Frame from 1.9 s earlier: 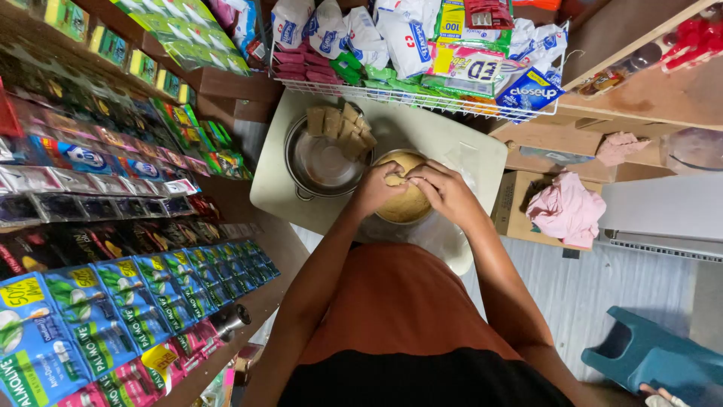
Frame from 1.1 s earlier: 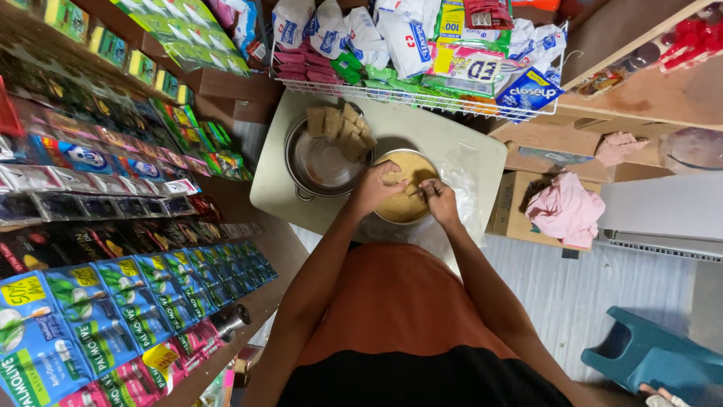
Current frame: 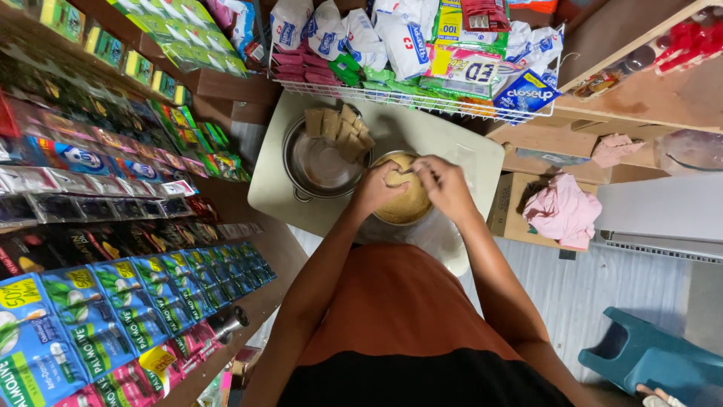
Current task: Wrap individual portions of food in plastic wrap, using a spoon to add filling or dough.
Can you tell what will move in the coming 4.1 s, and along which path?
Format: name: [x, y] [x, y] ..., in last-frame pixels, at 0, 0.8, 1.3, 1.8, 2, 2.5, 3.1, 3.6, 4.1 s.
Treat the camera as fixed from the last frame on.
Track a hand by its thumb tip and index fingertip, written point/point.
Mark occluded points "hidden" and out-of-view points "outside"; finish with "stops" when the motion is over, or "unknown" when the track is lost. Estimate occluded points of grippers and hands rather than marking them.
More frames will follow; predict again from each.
metal spoon: [409, 171] [414, 193] [437, 174] [437, 155] [405, 170] [430, 179] hidden hidden hidden
clear plastic bag of tan filling: [394, 177] [389, 176] [392, 177] [395, 176] [392, 176] [385, 173] [411, 166] [417, 178] [429, 174]
left hand: [409, 184]/[398, 169] [402, 180]/[393, 169] [405, 183]/[396, 171] [407, 183]/[395, 171] [406, 183]/[397, 169] [400, 175]/[390, 166] [433, 167]/[418, 156] [431, 143]/[434, 127] [416, 166]/[410, 136]
right hand: [424, 162]/[419, 163] [417, 186]/[413, 191] [461, 163]/[451, 168] [455, 142]/[445, 150] [416, 171]/[413, 170] [434, 176]/[434, 174] [389, 200]/[387, 183] [397, 198]/[395, 188] [412, 197]/[407, 186]

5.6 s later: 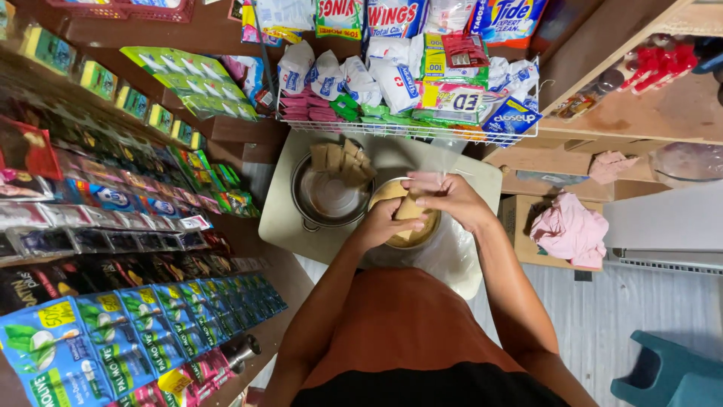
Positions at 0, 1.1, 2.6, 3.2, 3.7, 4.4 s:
clear plastic bag of tan filling: [410, 208] [421, 206] [408, 217] [392, 189] [402, 185] [402, 191]
left hand: [419, 224]/[424, 211] [424, 229]/[426, 203] [410, 212]/[419, 202] [374, 181]/[394, 174] [397, 191]/[399, 189] [405, 196]/[403, 182]
right hand: [420, 197]/[408, 177] [430, 182]/[417, 183] [423, 182]/[410, 180] [397, 222]/[395, 192] [435, 187]/[418, 177] [421, 181]/[420, 181]

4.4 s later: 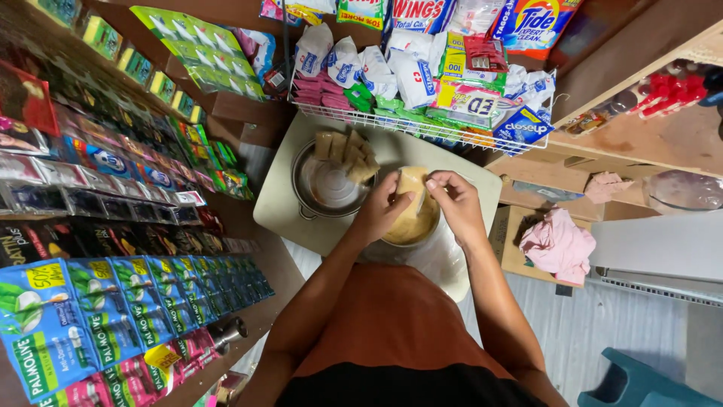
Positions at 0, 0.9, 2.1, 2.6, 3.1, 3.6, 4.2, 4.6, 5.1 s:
clear plastic bag of tan filling: [411, 190] [419, 193] [428, 189] [425, 192] [399, 178] [398, 186] [405, 187] [412, 202] [418, 212]
left hand: [414, 196]/[412, 182] [419, 203]/[412, 181] [425, 211]/[421, 191] [422, 214]/[421, 196] [406, 195]/[401, 183] [393, 188]/[396, 178] [399, 189]/[394, 173] [402, 204]/[408, 191] [425, 238]/[430, 220]
right hand: [432, 182]/[431, 181] [439, 178]/[431, 177] [432, 190]/[430, 175] [430, 192]/[431, 173] [408, 204]/[412, 182] [425, 197]/[422, 184] [418, 201]/[418, 181] [442, 189]/[438, 178] [448, 171]/[446, 169]

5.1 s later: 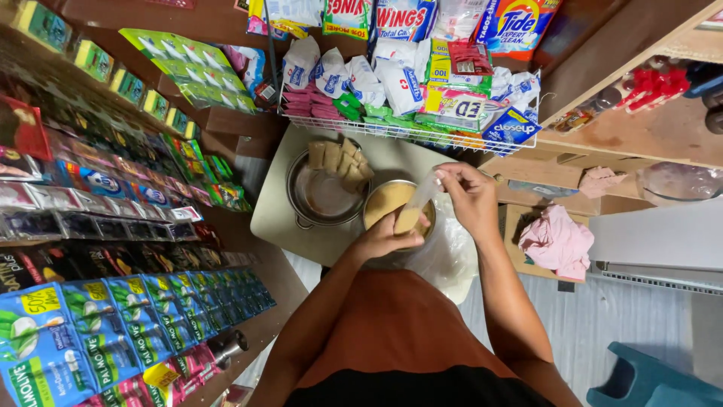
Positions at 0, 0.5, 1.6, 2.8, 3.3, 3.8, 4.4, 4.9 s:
metal spoon: hidden hidden hidden hidden [422, 211] [429, 207] [442, 183] [399, 198]
clear plastic bag of tan filling: [411, 215] [398, 202] [388, 204] [386, 197] [372, 199] [371, 203] stops
left hand: [420, 241]/[425, 223] [400, 216]/[408, 205] [397, 222]/[393, 204] [390, 207]/[380, 193] [375, 207]/[366, 197] [370, 212]/[361, 203] [373, 211]/[364, 202] [383, 213]/[374, 199]
right hand: [438, 173]/[437, 171] [431, 194]/[442, 170] [423, 190]/[431, 173] [416, 205]/[416, 197] [418, 213]/[421, 205] [447, 198]/[440, 201] [471, 172]/[460, 176] [417, 198]/[414, 194]

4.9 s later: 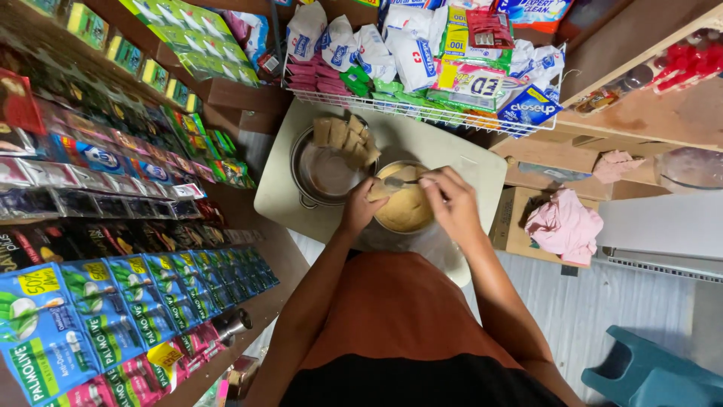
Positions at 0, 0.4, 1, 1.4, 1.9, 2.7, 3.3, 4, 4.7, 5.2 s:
metal spoon: [407, 182] [436, 185] hidden hidden hidden hidden hidden hidden hidden hidden
clear plastic bag of tan filling: [382, 188] [382, 186] [394, 174] [405, 176] [411, 178] [424, 174] [419, 179] [411, 179] [414, 187] [419, 194]
left hand: [388, 197]/[379, 182] [390, 191]/[381, 181] [406, 176]/[415, 172] [408, 154]/[418, 135] [416, 152]/[430, 144] [418, 218]/[429, 183] [415, 170]/[409, 168] [411, 191]/[413, 154] [409, 174]/[418, 163] [418, 197]/[423, 190]
right hand: [426, 182]/[423, 178] [455, 179]/[453, 177] [403, 200]/[409, 160] [404, 197]/[398, 175] [404, 196]/[396, 186] [432, 174]/[420, 158] [415, 188]/[415, 159] [410, 191]/[405, 165] [416, 182]/[409, 184] [435, 169]/[420, 163]

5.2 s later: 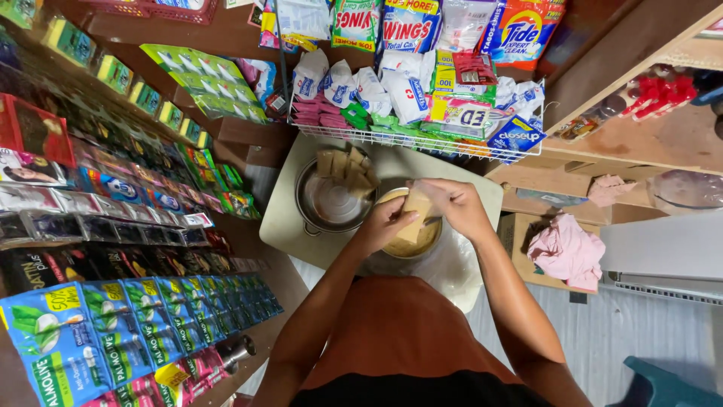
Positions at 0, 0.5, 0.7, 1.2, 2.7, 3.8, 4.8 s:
clear plastic bag of tan filling: [415, 213] [397, 186] [397, 188] [388, 206] [326, 141] [325, 125] [325, 125]
empty clear plastic bag: hidden hidden hidden hidden hidden [453, 200] [436, 188]
left hand: [416, 216]/[420, 209] [388, 186]/[402, 187] [380, 183]/[396, 183] [386, 205]/[384, 190] [351, 150]/[349, 149] [406, 191]/[404, 189] [437, 192]/[431, 172]
right hand: [430, 188]/[416, 183] [400, 222]/[399, 199] [402, 221]/[402, 194] [420, 193]/[405, 192] [413, 218]/[409, 210] [451, 213]/[465, 199] [446, 175]/[448, 179]

